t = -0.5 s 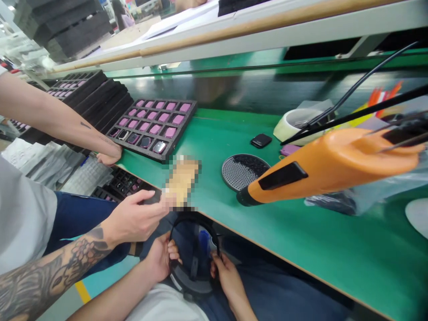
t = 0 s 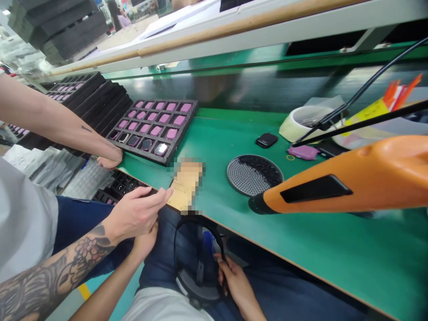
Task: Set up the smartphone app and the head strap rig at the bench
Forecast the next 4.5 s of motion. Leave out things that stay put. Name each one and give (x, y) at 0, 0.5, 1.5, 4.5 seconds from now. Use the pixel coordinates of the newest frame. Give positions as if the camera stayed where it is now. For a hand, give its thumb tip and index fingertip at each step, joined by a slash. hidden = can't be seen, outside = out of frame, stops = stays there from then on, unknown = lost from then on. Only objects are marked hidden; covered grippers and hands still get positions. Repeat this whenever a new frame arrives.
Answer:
black head strap rig: (199, 260) (198, 262) (201, 262) (184, 261)
left hand: (149, 192)/(163, 190) (155, 199)/(169, 203) (152, 186)/(166, 188) (175, 226)/(171, 225)
right hand: (215, 256)/(213, 257) (215, 256)/(212, 256) (218, 258)/(215, 258) (297, 310)/(294, 306)

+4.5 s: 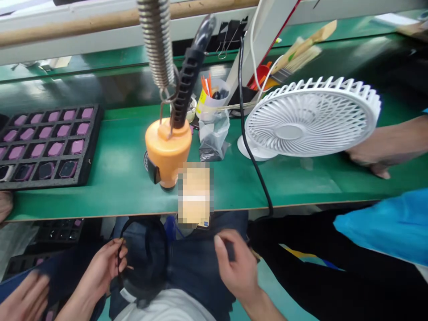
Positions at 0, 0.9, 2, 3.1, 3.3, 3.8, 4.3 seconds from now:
black head strap rig: (142, 261) (132, 255) stops
right hand: (212, 236)/(211, 234) (220, 213)/(221, 203) (233, 217)/(225, 217) (229, 208)/(222, 204) (225, 211)/(218, 206) (212, 216)/(207, 208) (235, 206)/(227, 203)

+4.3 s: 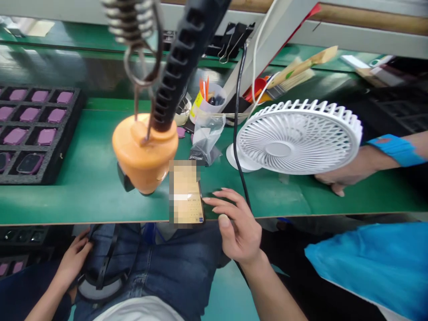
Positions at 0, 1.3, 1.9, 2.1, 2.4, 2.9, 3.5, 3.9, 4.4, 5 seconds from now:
right hand: (220, 217)/(213, 214) (218, 216)/(212, 211) (209, 210)/(203, 205) (210, 213)/(203, 209) (211, 210)/(206, 204) (205, 206)/(200, 198) (209, 209)/(203, 205) (213, 216)/(206, 217) (212, 211)/(203, 207) (210, 220)/(204, 221)

